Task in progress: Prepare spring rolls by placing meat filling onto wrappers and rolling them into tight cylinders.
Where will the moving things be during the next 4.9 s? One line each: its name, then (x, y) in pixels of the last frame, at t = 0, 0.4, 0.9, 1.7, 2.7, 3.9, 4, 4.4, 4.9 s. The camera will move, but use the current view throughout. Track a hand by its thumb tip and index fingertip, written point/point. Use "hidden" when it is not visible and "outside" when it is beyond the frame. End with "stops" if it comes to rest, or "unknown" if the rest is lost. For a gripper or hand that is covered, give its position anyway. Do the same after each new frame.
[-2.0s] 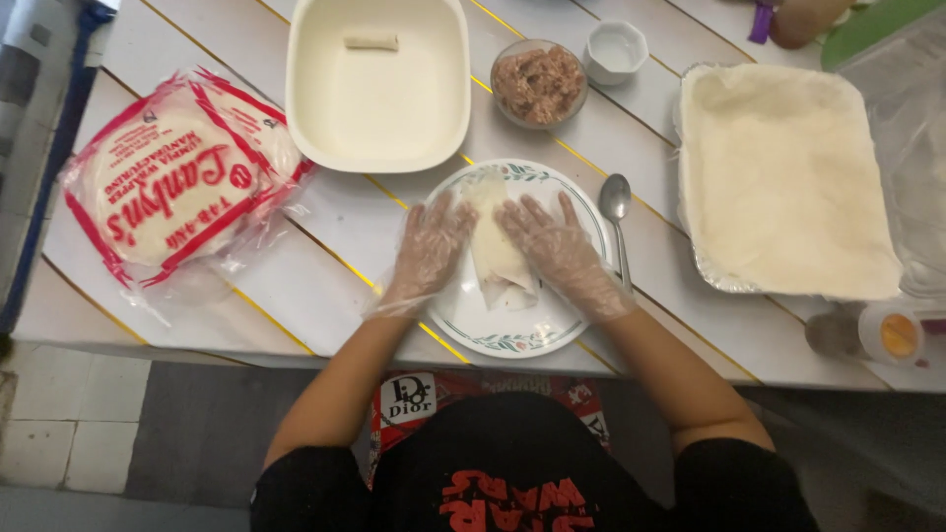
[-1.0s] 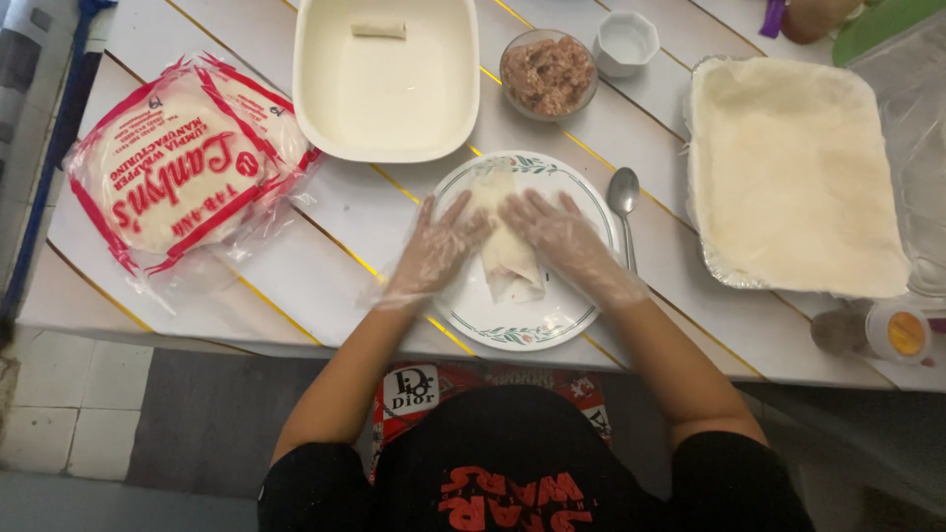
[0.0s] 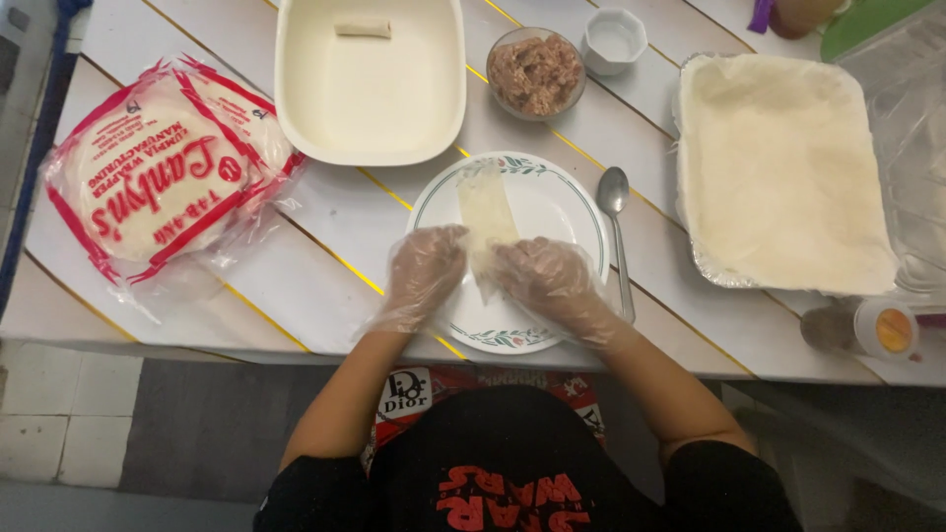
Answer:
left hand: (456, 248)/(461, 232) (468, 243)/(465, 225) (464, 229)/(453, 202) (445, 217)/(451, 190) (447, 239)/(466, 217) (460, 234)/(474, 221) (461, 233)/(474, 220) (461, 225)/(465, 223) (470, 231)/(475, 226)
right hand: (497, 281)/(501, 260) (500, 263)/(507, 261) (492, 267)/(499, 268) (476, 267)/(481, 261) (517, 222)/(479, 190) (539, 206)/(518, 181) (528, 213)/(488, 191) (495, 234)/(481, 198) (548, 205)/(511, 180)

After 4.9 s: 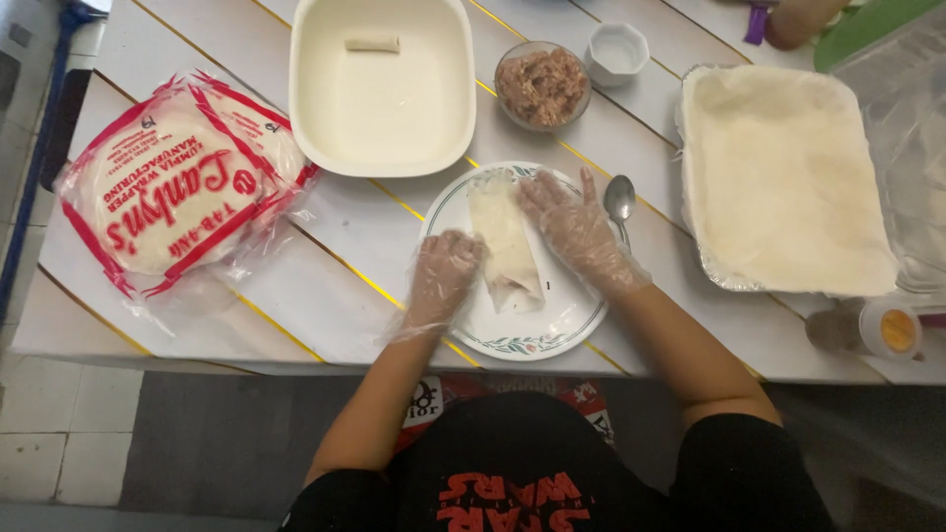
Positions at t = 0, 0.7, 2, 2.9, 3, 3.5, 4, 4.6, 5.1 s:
spring roll wrapper with meat filling: (504, 245) (501, 254) (488, 250) stops
left hand: (475, 251)/(480, 246) (453, 281)/(480, 264) (475, 291)/(473, 294) (474, 281)/(474, 286) (477, 290)/(477, 292) (477, 312)/(486, 308) (472, 300)/(474, 303) (498, 308)/(486, 288) (485, 309)/(482, 301)
right hand: (551, 224)/(515, 200) (569, 268)/(522, 253) (532, 309)/(517, 294) (526, 323)/(520, 289) (530, 312)/(520, 291) (527, 307)/(519, 295) (518, 301)/(514, 295) (515, 313)/(508, 301) (518, 302)/(512, 294)

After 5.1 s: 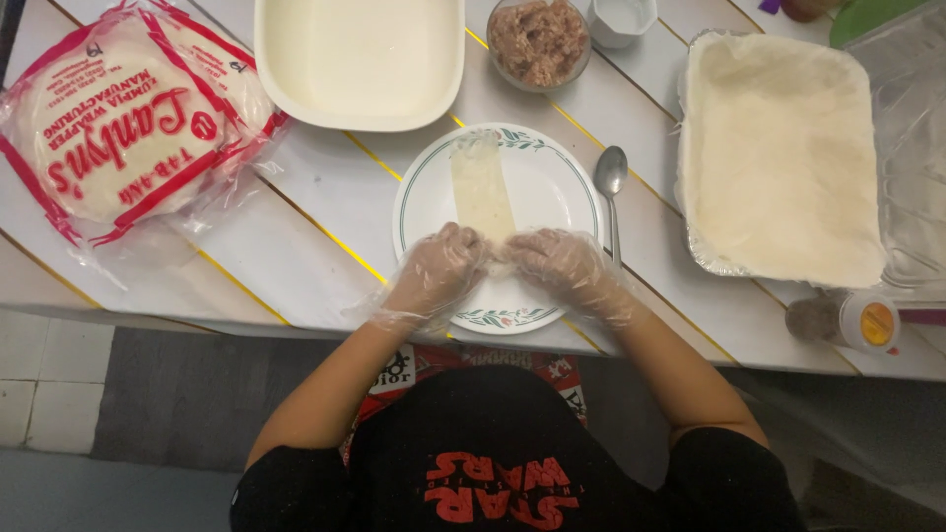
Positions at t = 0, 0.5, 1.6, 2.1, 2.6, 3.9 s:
left hand: (478, 270)/(476, 262) (484, 245)/(472, 248) (489, 263)/(494, 256) (484, 250)/(483, 250) (495, 253)/(485, 255) (482, 248)/(474, 249)
right hand: (514, 264)/(508, 255) (509, 236)/(511, 236) (502, 235)/(513, 232) (510, 222)/(518, 200) (513, 258)/(509, 246) (512, 248)/(514, 239)

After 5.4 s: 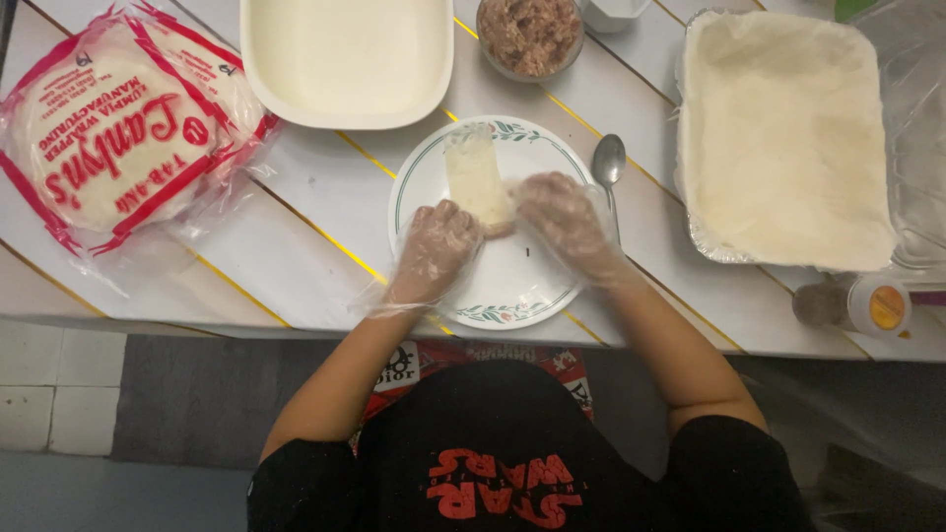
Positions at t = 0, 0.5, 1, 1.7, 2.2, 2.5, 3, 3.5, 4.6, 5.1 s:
left hand: (471, 241)/(468, 240) (474, 236)/(467, 237) (488, 226)/(475, 231) (484, 232)/(474, 230) (471, 212)/(459, 220) (469, 219)/(456, 235) (471, 204)/(460, 215) (473, 217)/(461, 223) (458, 224)/(451, 228) (467, 211)/(462, 216)
right hand: (514, 213)/(508, 210) (502, 229)/(506, 225) (521, 228)/(525, 220) (506, 231)/(502, 224) (496, 226)/(499, 221) (496, 221)/(500, 217) (493, 219)/(501, 216) (507, 202)/(503, 201) (490, 217)/(489, 214) (518, 180)/(510, 177)

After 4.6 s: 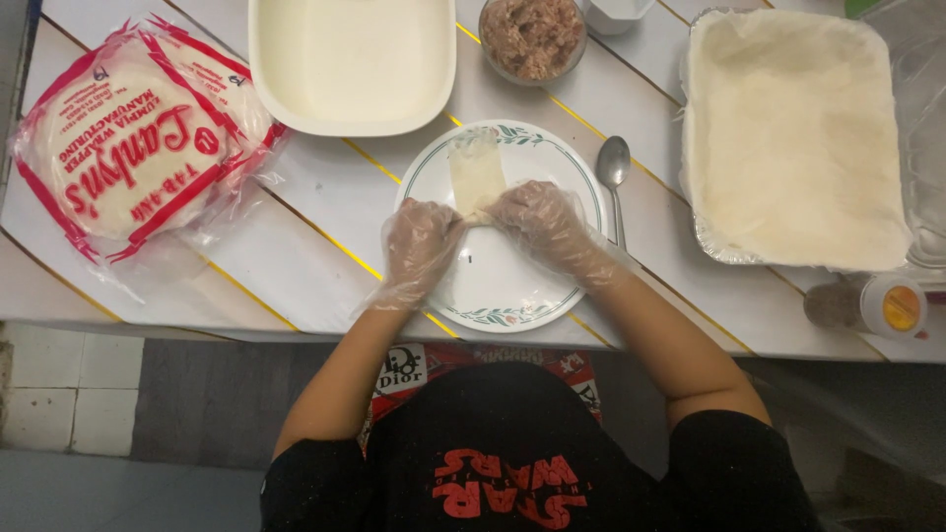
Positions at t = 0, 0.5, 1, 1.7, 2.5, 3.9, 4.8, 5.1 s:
left hand: (460, 224)/(453, 228) (469, 210)/(465, 215) (481, 220)/(475, 221) (477, 216)/(470, 223) (478, 210)/(473, 214) (478, 194)/(470, 204) (459, 191)/(457, 209) (467, 192)/(461, 210)
right hand: (492, 216)/(492, 213) (519, 178)/(511, 176) (526, 213)/(525, 215) (506, 215)/(519, 218) (497, 204)/(501, 204) (486, 193)/(501, 198) (488, 185)/(503, 197) (498, 190)/(505, 199)

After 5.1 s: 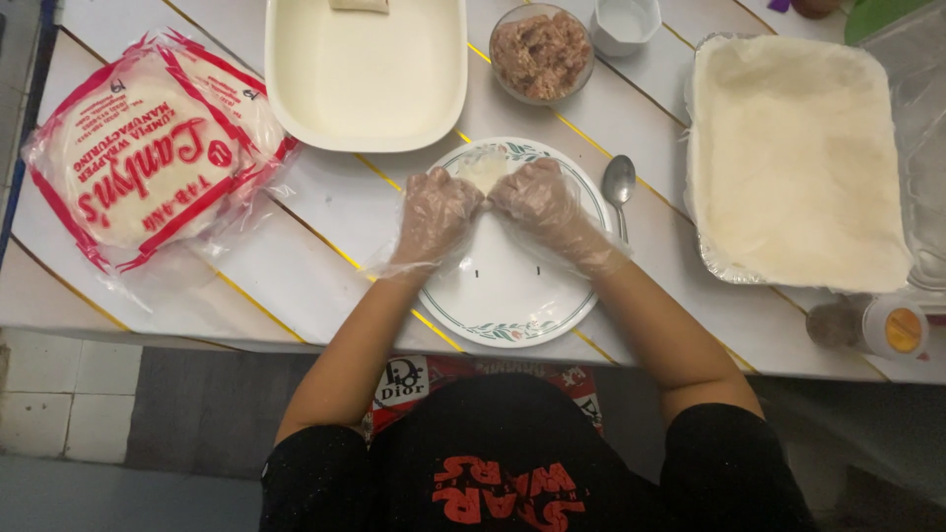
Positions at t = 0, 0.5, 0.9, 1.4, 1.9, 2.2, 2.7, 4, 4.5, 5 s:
left hand: (474, 199)/(468, 217) (471, 192)/(467, 205) (476, 193)/(470, 204) (474, 195)/(470, 209) (462, 193)/(466, 193) (466, 194)/(469, 191) (477, 198)/(475, 206) stops
right hand: (504, 198)/(510, 208) (490, 196)/(497, 192) (498, 197)/(501, 194) (543, 182)/(500, 181) (640, 26)/(638, 23) (640, 29)/(630, 29) (546, 165)/(505, 174) (573, 161)/(498, 154) (524, 168)/(481, 166) (499, 200)/(506, 190)

